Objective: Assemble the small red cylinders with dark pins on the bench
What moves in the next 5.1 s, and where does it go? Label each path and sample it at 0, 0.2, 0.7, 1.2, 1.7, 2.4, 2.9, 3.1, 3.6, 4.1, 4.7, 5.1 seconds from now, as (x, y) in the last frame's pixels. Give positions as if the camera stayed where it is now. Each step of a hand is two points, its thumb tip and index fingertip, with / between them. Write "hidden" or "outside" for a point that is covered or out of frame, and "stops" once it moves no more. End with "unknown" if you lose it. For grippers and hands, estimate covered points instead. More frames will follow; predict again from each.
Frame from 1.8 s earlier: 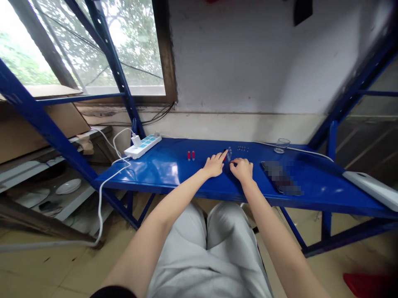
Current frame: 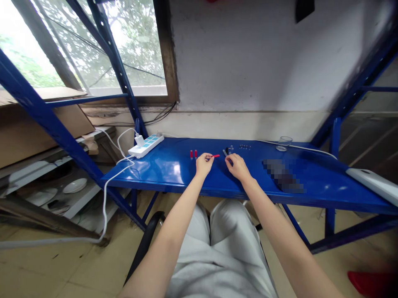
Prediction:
red cylinder sleeve: (216, 156) (216, 156) (218, 158) (221, 158) (225, 157) (201, 153) stops
small metal pin: (225, 152) (225, 157) (225, 157) (226, 158) hidden hidden (199, 158) stops
left hand: (213, 157)/(213, 157) (213, 157)/(212, 157) (213, 159)/(213, 158) (218, 159)/(217, 157) (223, 158)/(221, 156) (201, 149)/(201, 149) (199, 153)/(199, 151) (200, 152)/(200, 151) (201, 152)/(201, 151) (201, 151)/(202, 148) (224, 161)/(228, 150) (225, 157)/(229, 151)

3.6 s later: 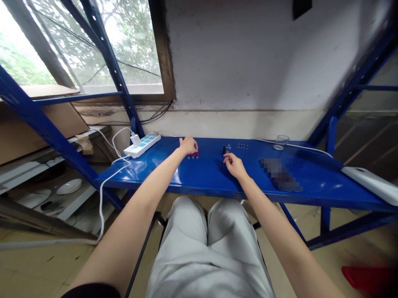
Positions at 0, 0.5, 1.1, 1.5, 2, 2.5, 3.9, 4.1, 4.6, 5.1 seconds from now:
black cylinder sleeve: hidden hidden hidden (224, 153) (222, 154) (216, 157) (213, 156) (214, 156) (218, 157) (220, 157)
left hand: (198, 152)/(197, 151) (198, 150)/(198, 147) (221, 161)/(225, 149) (222, 156)/(226, 150) (220, 154)/(221, 154) (213, 156)/(213, 157) (209, 157)/(210, 154) (210, 156)/(211, 154) (216, 158)/(215, 155) (218, 156)/(216, 159)

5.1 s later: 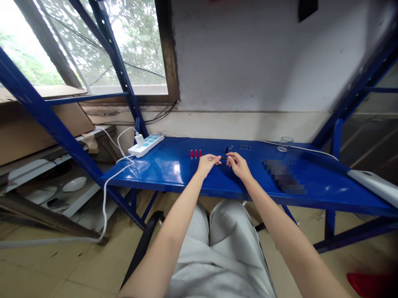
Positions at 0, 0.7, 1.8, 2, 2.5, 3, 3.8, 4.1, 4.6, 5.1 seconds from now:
black cylinder sleeve: (223, 157) (223, 158) (206, 153) stops
black cylinder sleeve: (227, 150) (227, 150) (227, 150) (227, 150) (227, 150) (227, 150) (227, 150) (227, 150) (220, 149) (218, 157)
left hand: (222, 157)/(220, 160) (223, 158)/(220, 160) (207, 151)/(207, 152) (207, 151)/(207, 152) (205, 152)/(207, 153) (206, 152)/(207, 153) (215, 155)/(217, 155) (215, 158)/(217, 156) (214, 158)/(216, 150) (217, 160)/(219, 155)
right hand: (229, 157)/(226, 156) (229, 158)/(225, 157) (226, 160)/(225, 155) (226, 160)/(224, 156) (226, 161)/(224, 156) (226, 161)/(225, 156) (236, 156)/(236, 153) (228, 154)/(234, 151) (220, 151)/(221, 152) (220, 158)/(219, 158)

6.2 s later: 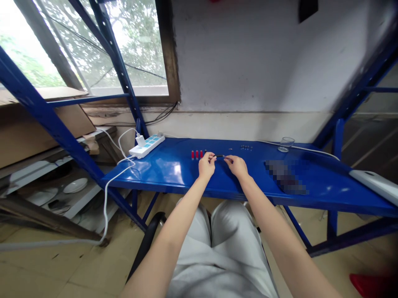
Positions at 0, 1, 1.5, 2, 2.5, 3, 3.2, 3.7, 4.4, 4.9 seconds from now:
black cylinder sleeve: (221, 156) (223, 155) (213, 154) stops
left hand: (215, 157)/(216, 155) (214, 155)/(213, 151) (199, 153)/(201, 152) (199, 153)/(201, 153) (217, 159)/(219, 165) (217, 162)/(218, 166) (217, 162)/(219, 166) (217, 162)/(219, 166) (202, 155)/(206, 156) (202, 153)/(206, 156)
right hand: (226, 159)/(224, 158) (222, 158)/(223, 156) (212, 158)/(214, 159) (211, 160)/(213, 157) (228, 157)/(226, 159) (225, 161)/(224, 163) (225, 161)/(224, 164) (224, 162)/(223, 164) (215, 161)/(216, 159) (210, 159)/(212, 159)

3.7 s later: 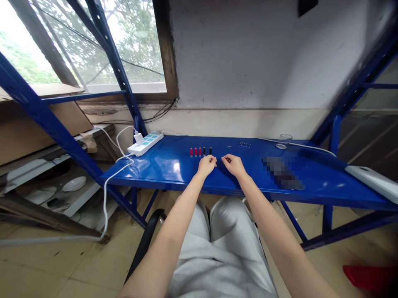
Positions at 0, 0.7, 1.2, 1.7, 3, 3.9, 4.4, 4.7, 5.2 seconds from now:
black cylinder sleeve: (211, 151) (211, 151) (210, 151) (214, 153) (218, 154) (218, 153) (218, 154) stops
left hand: (215, 159)/(217, 163) (200, 152)/(204, 153) (200, 151)/(204, 153) (210, 154)/(211, 152) (215, 152)/(215, 158) (214, 153)/(214, 151) (214, 152)/(215, 155) (213, 152)/(213, 154) (210, 152)/(211, 154)
right hand: (223, 158)/(221, 161) (214, 158)/(214, 156) (209, 156)/(210, 156) (218, 155)/(216, 154) (224, 149)/(224, 159) (224, 150)/(223, 157) (224, 150)/(222, 157) (223, 152)/(221, 155) (222, 153)/(220, 153)

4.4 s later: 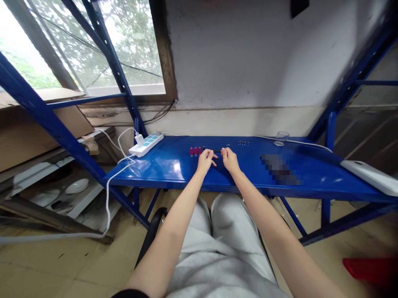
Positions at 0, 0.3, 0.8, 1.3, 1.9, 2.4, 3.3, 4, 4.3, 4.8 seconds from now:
black cylinder sleeve: (217, 152) (216, 152) (214, 152) (211, 154) (213, 153) (216, 154) (223, 146) stops
left hand: (213, 151)/(214, 154) (212, 151)/(213, 152) (209, 150)/(211, 153) (206, 149)/(207, 150) (213, 153)/(214, 154) (213, 154)/(215, 152) (210, 153)/(213, 153) (210, 153)/(213, 154) (207, 151)/(209, 152) (198, 149)/(200, 151)
right hand: (223, 149)/(221, 155) (222, 150)/(220, 153) (221, 151)/(219, 152) (216, 154)/(216, 154) (216, 155)/(215, 155) (214, 157)/(215, 158) (222, 149)/(222, 149) (224, 151)/(223, 151) stops

